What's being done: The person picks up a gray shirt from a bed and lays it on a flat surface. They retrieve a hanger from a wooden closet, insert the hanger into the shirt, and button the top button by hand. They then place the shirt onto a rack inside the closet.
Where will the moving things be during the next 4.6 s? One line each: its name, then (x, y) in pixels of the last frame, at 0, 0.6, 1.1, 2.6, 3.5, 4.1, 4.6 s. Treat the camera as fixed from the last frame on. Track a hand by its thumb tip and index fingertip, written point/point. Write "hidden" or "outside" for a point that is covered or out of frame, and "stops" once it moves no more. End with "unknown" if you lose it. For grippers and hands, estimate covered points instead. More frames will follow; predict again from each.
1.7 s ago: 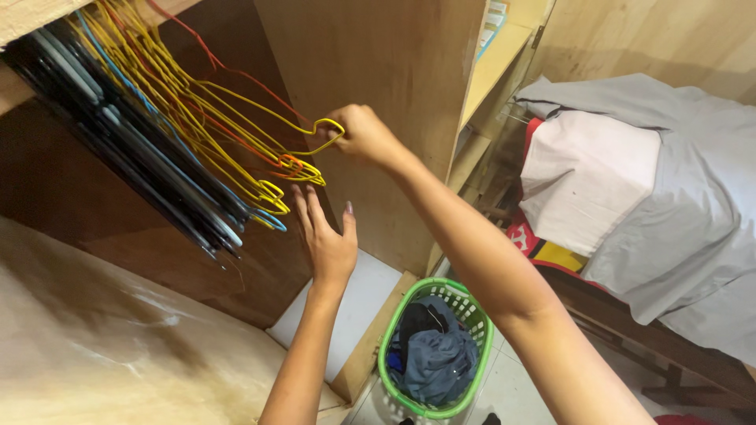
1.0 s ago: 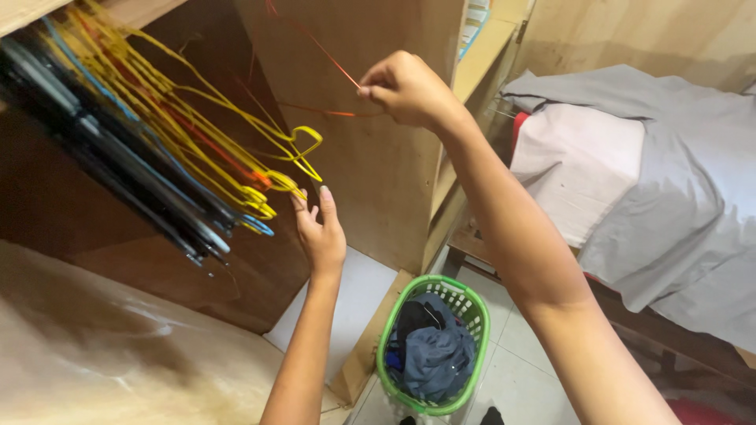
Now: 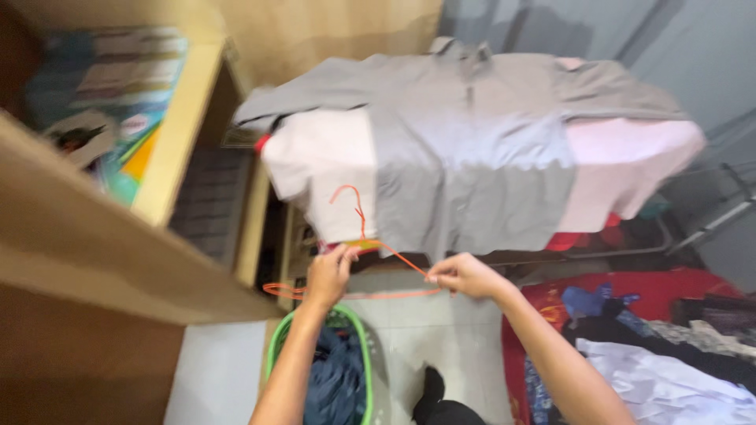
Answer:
orange wire hanger: (360, 262) (459, 172) (518, 90) (446, 54) (441, 74) (440, 79) (443, 60)
gray long-sleeved shirt: (470, 148) (470, 148) (470, 148) (452, 133) (447, 141) (454, 134) (459, 122)
left hand: (353, 250)/(356, 251) (456, 144)/(454, 144) (422, 101)/(416, 104) (460, 100)/(462, 85) (439, 104)/(446, 97) (440, 108)/(450, 103) (441, 82)/(432, 74)
right hand: (432, 279)/(428, 279) (493, 219)/(507, 168) (530, 134)/(560, 89) (463, 93)/(479, 45) (478, 101)/(482, 101) (501, 79)/(501, 79) (459, 105)/(461, 99)

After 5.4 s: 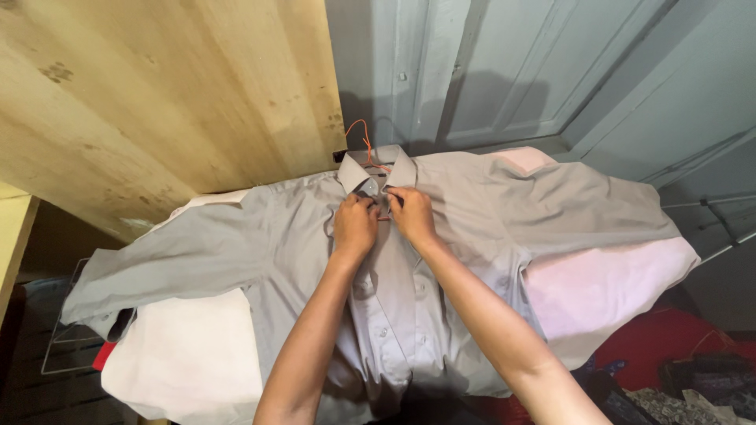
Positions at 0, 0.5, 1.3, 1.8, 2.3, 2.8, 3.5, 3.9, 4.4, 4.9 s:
left hand: (376, 208)/(373, 202) (373, 210)/(372, 202) (377, 205)/(372, 202) (377, 194)/(365, 199) (377, 196)/(367, 191) (373, 194)/(373, 195) (375, 190)/(374, 194) (371, 193)/(374, 196) (383, 198)/(373, 193) (373, 199)/(372, 191)

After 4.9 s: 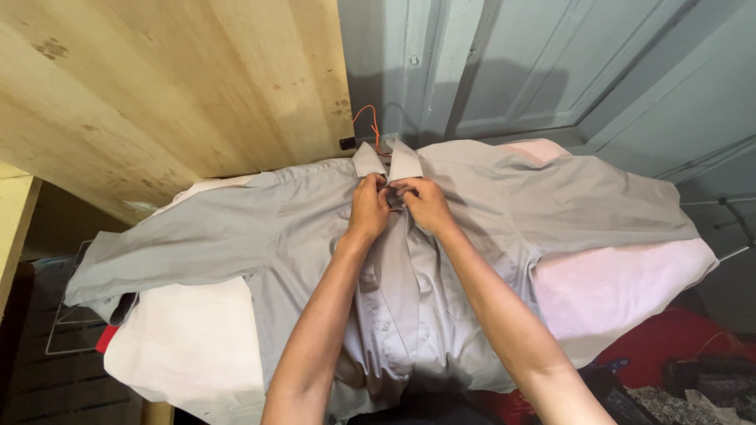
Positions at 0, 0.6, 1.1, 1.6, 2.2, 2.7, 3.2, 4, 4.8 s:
left hand: (382, 188)/(382, 180) (382, 183)/(387, 181) (384, 182)/(389, 180) (392, 183)/(393, 178) (387, 180)/(389, 186) (390, 173)/(392, 176) (387, 176)/(389, 180) (397, 176)/(396, 184) (400, 191)/(423, 179)
right hand: (406, 192)/(393, 184) (396, 190)/(395, 181) (395, 182)/(397, 178) (398, 172)/(396, 177) (400, 185)/(401, 183) (403, 184)/(405, 180) (398, 190)/(400, 182) stops

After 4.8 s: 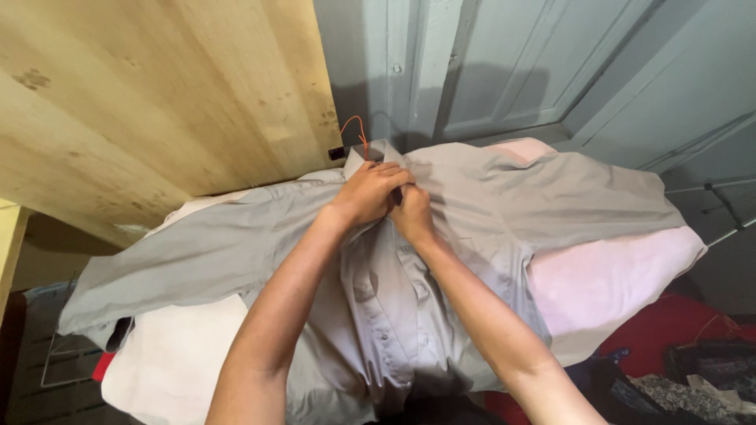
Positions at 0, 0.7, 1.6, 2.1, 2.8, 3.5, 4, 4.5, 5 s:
left hand: (388, 198)/(410, 184) (386, 190)/(391, 179) (386, 198)/(386, 189) (384, 199)/(387, 187) (392, 195)/(390, 194) (385, 197)/(387, 200) (381, 199)/(384, 201) (382, 204)/(385, 206) (384, 210)/(386, 216)
right hand: (387, 197)/(393, 183) (398, 193)/(403, 193) (405, 201)/(406, 182) (402, 202)/(398, 189) (402, 198)/(399, 193) (401, 200)/(397, 188) (398, 194)/(393, 192) (389, 206)/(392, 199) (385, 213)/(389, 203)

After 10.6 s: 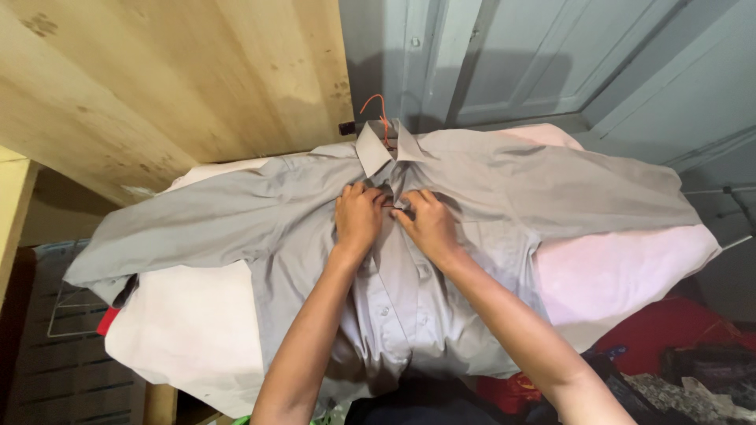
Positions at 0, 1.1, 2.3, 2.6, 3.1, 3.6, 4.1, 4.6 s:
left hand: (384, 198)/(381, 193) (393, 198)/(387, 198) (391, 195)/(389, 192) (395, 198)/(394, 195) stops
right hand: (395, 212)/(404, 199) (410, 195)/(414, 190) (403, 202)/(408, 196) (404, 200)/(408, 194) (403, 203)/(404, 197) stops

